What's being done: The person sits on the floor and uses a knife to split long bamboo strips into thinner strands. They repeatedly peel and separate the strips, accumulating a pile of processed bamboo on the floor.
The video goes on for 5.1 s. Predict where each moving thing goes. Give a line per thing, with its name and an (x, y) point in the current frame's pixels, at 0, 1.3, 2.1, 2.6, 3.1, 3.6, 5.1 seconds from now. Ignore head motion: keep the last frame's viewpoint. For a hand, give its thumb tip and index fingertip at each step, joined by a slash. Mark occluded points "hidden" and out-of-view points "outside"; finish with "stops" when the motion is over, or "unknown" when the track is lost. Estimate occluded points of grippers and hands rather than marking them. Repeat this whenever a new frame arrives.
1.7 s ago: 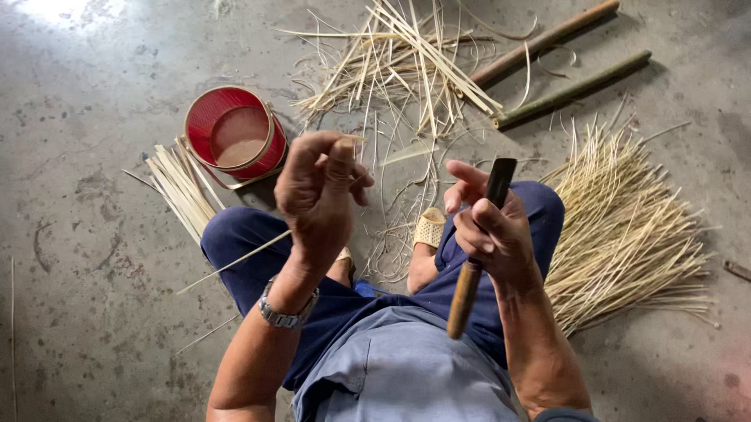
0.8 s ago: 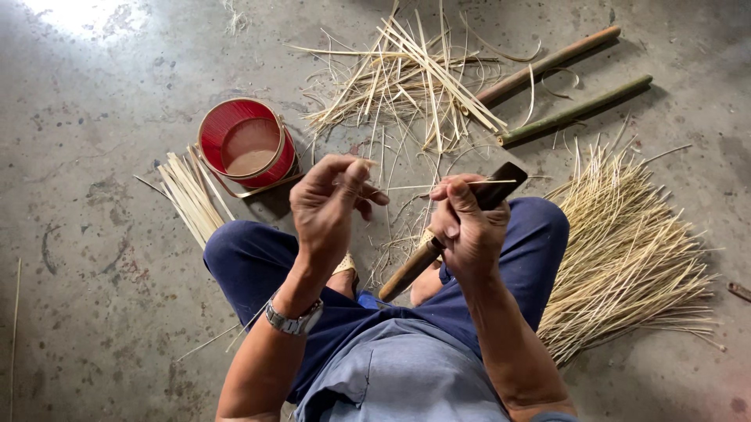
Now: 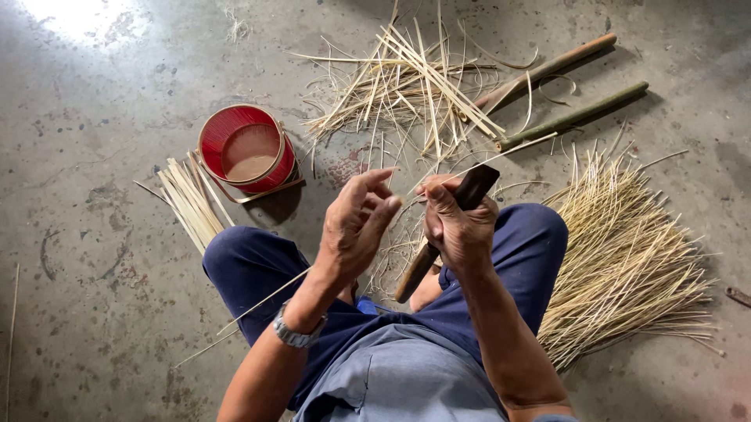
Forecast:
wooden-handled knife: (444, 234) (435, 235) (430, 241) (437, 238) (448, 238) (438, 249) (402, 249)
thin bamboo strands: (393, 204) (404, 208) (397, 213) (392, 212) (377, 204) (381, 209) (355, 225)
left hand: (392, 206)/(387, 181) (397, 223)/(397, 209) (387, 219)/(390, 221) (368, 207)/(378, 213) (362, 215)/(366, 207) (372, 217)/(376, 222) (342, 228)/(352, 228)
right hand: (434, 189)/(422, 191) (413, 196)/(415, 198) (417, 197)/(412, 199) (429, 197)/(424, 203) (450, 191)/(441, 202) (427, 215)/(415, 199) (365, 224)/(364, 222)

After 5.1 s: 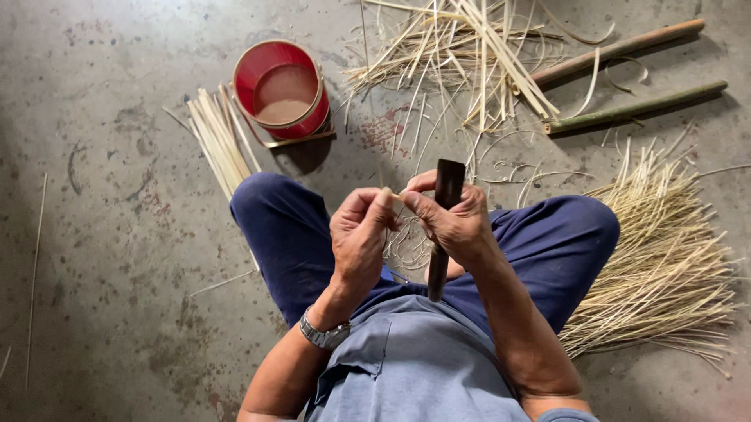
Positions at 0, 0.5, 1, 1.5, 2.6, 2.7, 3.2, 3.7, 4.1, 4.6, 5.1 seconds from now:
wooden-handled knife: (444, 230) (417, 226) (398, 239) (393, 237) (430, 220) (434, 224) (470, 213) (473, 213) (425, 239) (436, 238) (575, 277)
thin bamboo strands: (397, 196) (395, 188) (273, 209) (348, 204) (440, 158) (447, 167) (479, 167) (492, 164) (381, 188) (408, 183) (596, 205)
left hand: (383, 196)/(392, 198) (333, 229)/(342, 224) (303, 233)/(313, 219) (336, 256)/(342, 243) (352, 239)/(367, 235) (342, 228)/(355, 226) (365, 232)/(372, 236) (351, 211)/(367, 212) (378, 214)/(390, 206) (397, 221)/(397, 212) (509, 277)/(527, 241)
right hand: (409, 196)/(407, 194) (385, 194)/(381, 198) (358, 235)/(352, 211) (352, 219)/(354, 217) (409, 185)/(408, 183) (417, 186)/(416, 186) (458, 176)/(458, 179) (472, 176)/(468, 173) (396, 211)/(393, 209) (408, 205)/(402, 199) (573, 234)/(571, 231)

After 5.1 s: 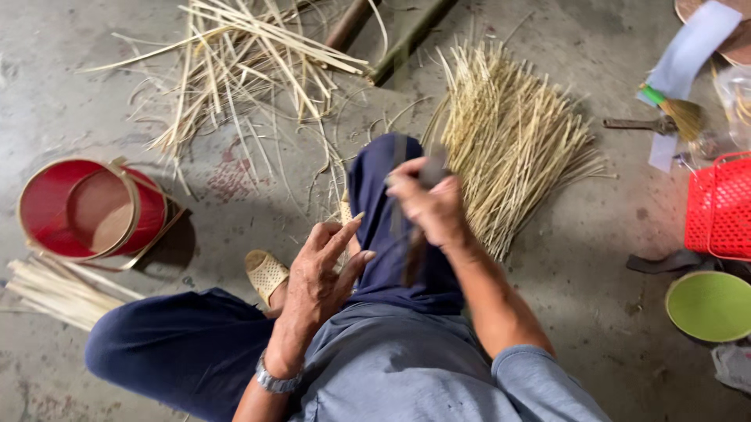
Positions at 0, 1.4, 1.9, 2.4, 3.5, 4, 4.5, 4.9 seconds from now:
wooden-handled knife: (422, 217) (359, 278) (388, 249) (393, 243) (369, 251) (296, 319) (355, 300) (456, 273)
long flat bamboo strip: (7, 306) (7, 306) (7, 306) (6, 359) outside outside outside (118, 418)
left hand: (367, 258)/(357, 222) (162, 349)/(162, 342) (218, 316)/(207, 322) (231, 323)/(224, 325) (140, 349)/(142, 337) (202, 335)/(193, 328) (126, 316)/(131, 305) (50, 301)/(47, 291)
right hand: (398, 182)/(397, 180) (310, 253)/(303, 260) (367, 252)/(370, 253) (376, 249)/(376, 249) (346, 251)/(345, 253) (250, 323)/(243, 312) (316, 296)/(314, 296) (418, 266)/(420, 266)

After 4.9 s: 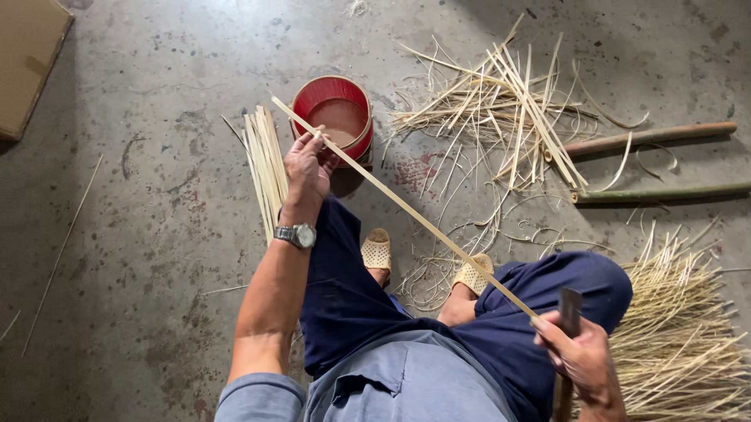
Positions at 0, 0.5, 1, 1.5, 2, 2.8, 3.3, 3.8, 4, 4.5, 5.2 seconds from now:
wooden-handled knife: (567, 354) (568, 352) (558, 344) (533, 338) (535, 347) (554, 382) (560, 367) (533, 364) (525, 360) (554, 368) (520, 351)
long flat bamboo strip: (406, 207) (350, 142) (474, 240) (516, 227) (516, 208) (554, 183) (538, 234) (550, 237) (556, 239) (569, 243) (582, 233)
left hand: (316, 135)/(319, 129) (277, 73)/(287, 62) (489, 291)/(502, 271) (497, 327)/(516, 300) (498, 337)/(516, 307) (499, 353)/(515, 334) (477, 327)/(495, 300) (483, 334)/(492, 310) (496, 341)/(512, 312) (463, 319)/(472, 298) (495, 335)/(511, 305)
right hand: (539, 323)/(537, 325) (578, 303)/(558, 294) (556, 311)/(535, 297) (521, 341)/(512, 318) (516, 347)/(510, 326) (521, 385)/(522, 365) (531, 358)/(529, 337) (518, 363)/(512, 342) (511, 356)/(506, 343) (536, 361)/(537, 358) (509, 352)/(519, 352)

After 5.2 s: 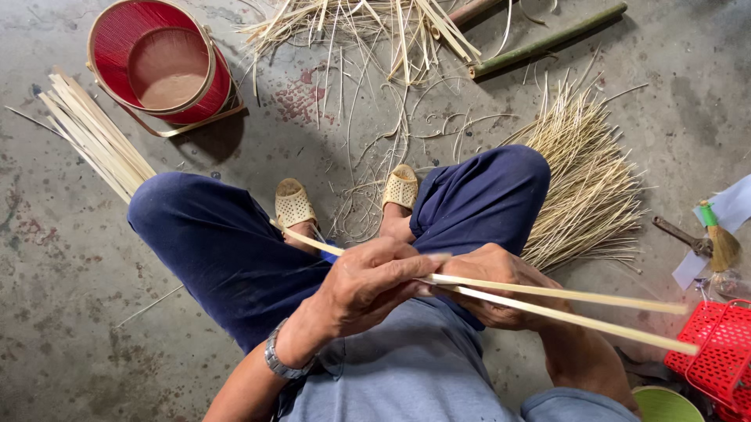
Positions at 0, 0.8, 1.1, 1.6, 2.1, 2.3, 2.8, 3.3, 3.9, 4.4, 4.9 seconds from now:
wooden-handled knife: (452, 287) (444, 289) (484, 283) (440, 285) (466, 279) (451, 283) (450, 275) (423, 272) (427, 252) (404, 257) (440, 252)
long flat bamboo strip: (481, 287) (511, 291) (505, 277) (510, 284) (502, 272) (506, 279) (507, 270) (537, 267) (540, 239) (545, 236) (518, 149)
left hand: (423, 290)/(430, 257) (422, 290)/(428, 260) (384, 273)/(388, 248) (408, 285)/(412, 262) (376, 277)/(377, 252) (385, 284)/(386, 257) (382, 282)/(381, 248) (395, 277)/(397, 256) (380, 270)/(386, 248) (387, 276)/(386, 262) (429, 237)/(445, 219)
right hand: (442, 292)/(451, 289) (441, 293)/(443, 291) (470, 286)/(466, 281) (429, 291)/(430, 286) (449, 284)/(452, 281) (440, 292)/(437, 283) (444, 287)/(440, 283) (417, 283)/(423, 280) (421, 272)/(414, 262) (404, 274)/(387, 260) (410, 277)/(385, 266)

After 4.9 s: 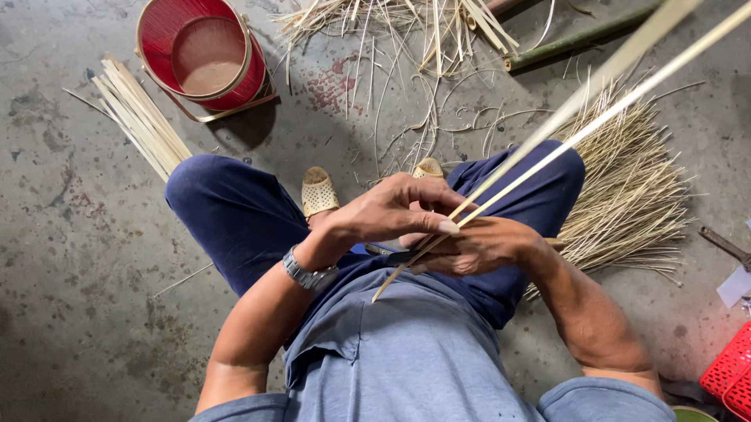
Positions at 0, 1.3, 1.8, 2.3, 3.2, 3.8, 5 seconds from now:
wooden-handled knife: (464, 247) (470, 220) (443, 221) (461, 211) (433, 220) (438, 217) (457, 211)
long flat bamboo strip: (552, 147) (515, 107) (475, 97) (479, 114) (452, 136) (449, 137) (356, 107)
left hand: (452, 230)/(469, 214) (399, 236)/(402, 236) (390, 220)/(394, 219) (397, 228)/(405, 225) (384, 213)/(390, 218) (382, 213)/(391, 212) (381, 216)/(383, 206)
right hand: (431, 270)/(406, 257) (456, 191)/(447, 186) (424, 187)/(422, 192) (446, 177)/(444, 181) (415, 187)/(416, 182) (415, 188)/(413, 193) (431, 182)/(434, 186)

